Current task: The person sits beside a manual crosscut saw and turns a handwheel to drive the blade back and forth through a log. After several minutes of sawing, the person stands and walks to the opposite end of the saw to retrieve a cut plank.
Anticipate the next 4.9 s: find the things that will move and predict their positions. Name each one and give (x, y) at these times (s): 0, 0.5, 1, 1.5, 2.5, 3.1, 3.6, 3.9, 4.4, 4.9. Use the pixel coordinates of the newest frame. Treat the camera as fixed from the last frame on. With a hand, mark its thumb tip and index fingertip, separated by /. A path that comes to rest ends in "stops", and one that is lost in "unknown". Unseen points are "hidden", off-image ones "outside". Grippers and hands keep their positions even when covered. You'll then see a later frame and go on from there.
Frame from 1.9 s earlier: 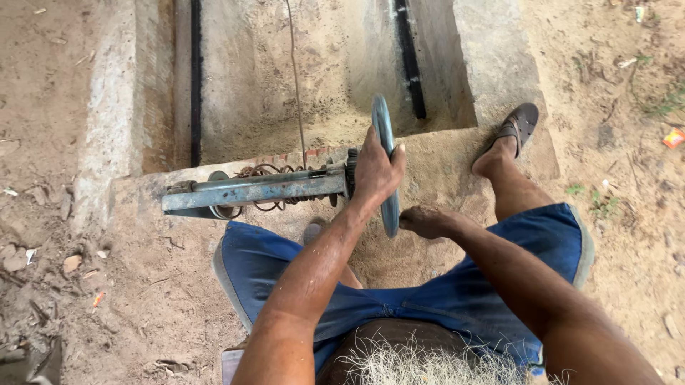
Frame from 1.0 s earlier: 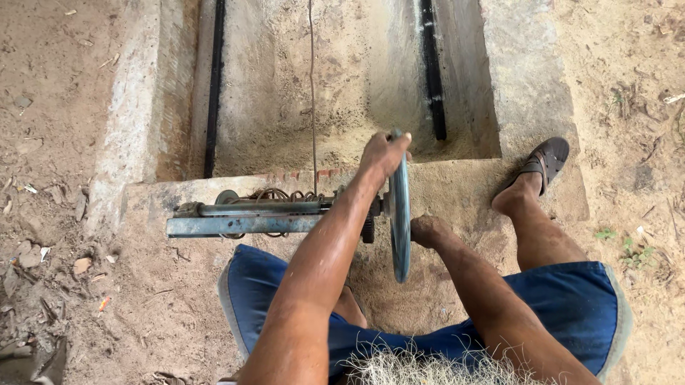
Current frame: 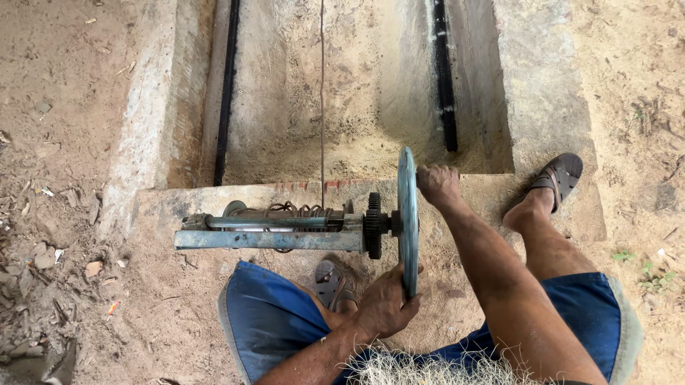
blue metal handwheel with crank handle: (408, 222) (407, 233) (407, 248) (409, 260) (408, 228) (406, 220) (403, 234) (404, 247) (404, 261) (403, 268)
left hand: (419, 299)/(415, 268) (426, 320)/(415, 285) (430, 313)/(413, 291) (424, 276)/(419, 252) (421, 181)/(414, 181) (424, 291)/(412, 253) (417, 323)/(409, 290) (420, 320)/(405, 289) (422, 316)/(398, 284) (423, 299)/(410, 275)
right hand: (419, 174)/(424, 182) (417, 174)/(427, 165) (427, 246)/(438, 240) (431, 305)/(436, 303) (407, 239)/(417, 243) (421, 171)/(423, 180) (422, 173)/(425, 168) (425, 201)/(430, 193) (426, 269)/(433, 251) (437, 310)/(435, 295)

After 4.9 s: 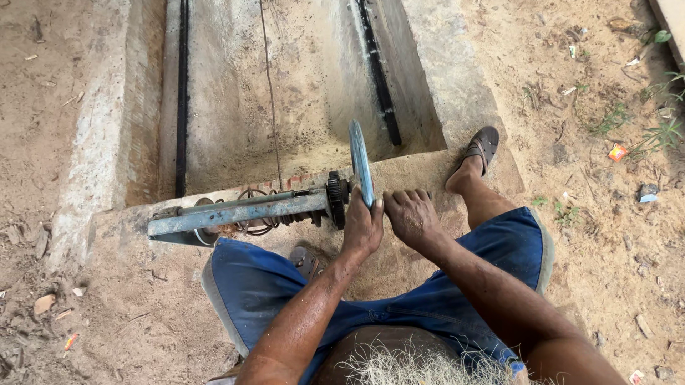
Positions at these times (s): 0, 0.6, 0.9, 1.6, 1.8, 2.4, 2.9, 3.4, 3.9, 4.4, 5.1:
blue metal handwheel with crank handle: (362, 180) (364, 180) (363, 176) (361, 163) (361, 162) (360, 171) (359, 170) (360, 173) (361, 179) (361, 177) (359, 173)
left hand: (379, 197)/(368, 186) (373, 157)/(363, 147) (367, 131)/(360, 132) (371, 153)/(366, 143) (378, 189)/(368, 165) (379, 233)/(370, 215) (379, 218)/(366, 203) (378, 204)/(367, 186) (376, 181)/(364, 166) (370, 154)/(352, 142) (359, 117)/(353, 120)
right hand: (392, 207)/(389, 198) (387, 239)/(386, 236) (375, 224)/(377, 223) (371, 162)/(371, 162) (365, 144)/(372, 146) (363, 128)/(367, 124) (368, 152)/(377, 146) (379, 198)/(384, 194) (384, 229)/(381, 229) (378, 236)/(374, 230) (367, 190)/(368, 190)

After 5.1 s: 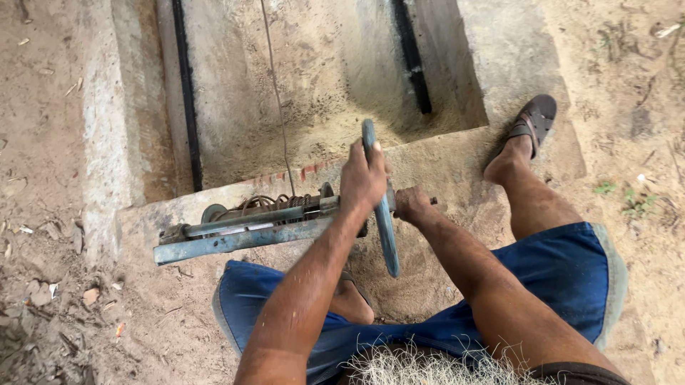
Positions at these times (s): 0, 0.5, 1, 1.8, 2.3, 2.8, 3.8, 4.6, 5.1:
blue metal handwheel with crank handle: (381, 200) (392, 154) (389, 172) (390, 190) (382, 224) (384, 221) (389, 190) (392, 183) (389, 211)
left hand: (378, 146)/(370, 142) (406, 212)/(388, 199) (413, 256)/(405, 227) (412, 258)/(389, 231) (405, 285)/(391, 260) (407, 290)/(402, 274) (384, 116)/(382, 133) (417, 255)/(387, 222) (415, 286)/(400, 268)
right hand: (391, 208)/(393, 208) (384, 160)/(390, 155) (384, 132)/(397, 124) (408, 148)/(414, 139) (407, 229)/(417, 223) (415, 272)/(420, 269) (400, 201)/(399, 192) (385, 129)/(388, 124) (399, 151)/(399, 144)

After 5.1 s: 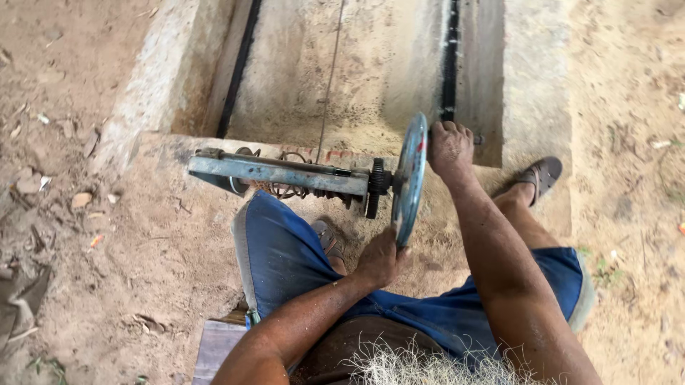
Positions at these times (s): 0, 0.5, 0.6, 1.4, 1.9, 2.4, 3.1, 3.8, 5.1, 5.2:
left hand: (411, 247)/(402, 233) (406, 247)/(393, 222) (407, 244)/(391, 218) (423, 193)/(407, 166) (430, 118)/(411, 126) (428, 135)/(417, 139) (403, 242)/(398, 226) (406, 242)/(382, 213) (426, 190)/(405, 158) (427, 178)/(404, 148)
right hand: (433, 137)/(434, 133) (425, 188)/(431, 178) (426, 196)/(430, 190) (409, 243)/(406, 241) (396, 201)/(397, 194) (412, 170)/(412, 170) (418, 125)/(423, 127) (419, 149)/(427, 147) (409, 242)/(400, 237) (402, 237)/(399, 233)

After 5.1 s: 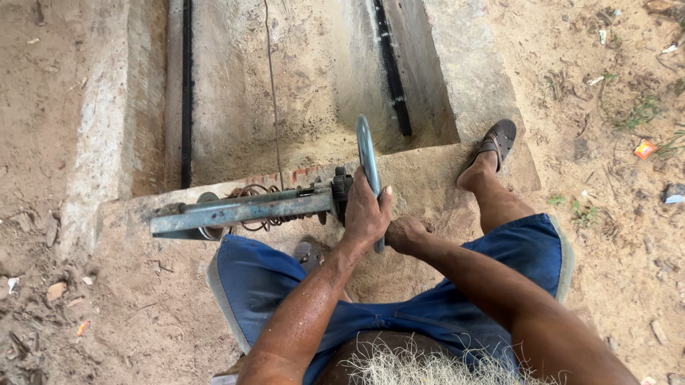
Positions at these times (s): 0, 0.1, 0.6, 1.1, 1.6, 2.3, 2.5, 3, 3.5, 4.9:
blue metal handwheel with crank handle: (370, 184) (370, 181) (370, 177) (369, 177) (367, 167) (369, 179) (369, 179) (369, 184) (369, 184) (368, 171)
left hand: (390, 188)/(361, 164) (388, 177)/(358, 153) (376, 121)/(352, 114) (372, 111)/(354, 119) (381, 162)/(363, 140) (385, 245)/(376, 230) (386, 235)/(375, 218) (386, 227)/(371, 211) (389, 233)/(373, 215) (374, 132)/(367, 144)
right hand: (394, 240)/(384, 237) (386, 237)/(382, 234) (382, 209)/(380, 209) (378, 190)/(379, 188) (371, 145)/(374, 148) (368, 124)/(371, 122) (373, 131)/(375, 127) (382, 186)/(389, 180) (391, 234)/(395, 237) (376, 155)/(378, 151)

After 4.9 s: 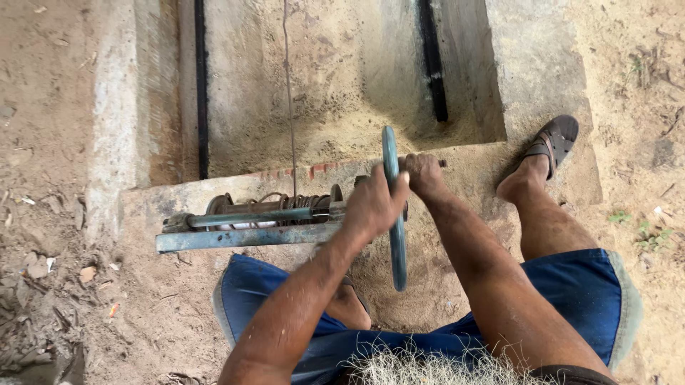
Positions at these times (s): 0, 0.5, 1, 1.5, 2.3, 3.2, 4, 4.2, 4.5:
blue metal handwheel with crank handle: (394, 206) (395, 215) (393, 234) (391, 245) (393, 219) (392, 211) (391, 212) (391, 218) (391, 229)
left hand: (403, 176)/(394, 182) (412, 292)/(389, 261) (411, 305)/(374, 266) (392, 282)/(365, 248) (410, 188)/(367, 155) (395, 144)/(380, 139) (410, 282)/(385, 251) (409, 296)/(395, 266) (407, 307)/(398, 281)
right hand: (405, 178)/(407, 172) (398, 151)/(405, 148) (410, 213)/(419, 208) (414, 290)/(416, 285) (405, 263)/(402, 255) (396, 213)/(404, 213) (401, 146)/(400, 144) (401, 150)/(400, 145) (414, 178)/(410, 172)

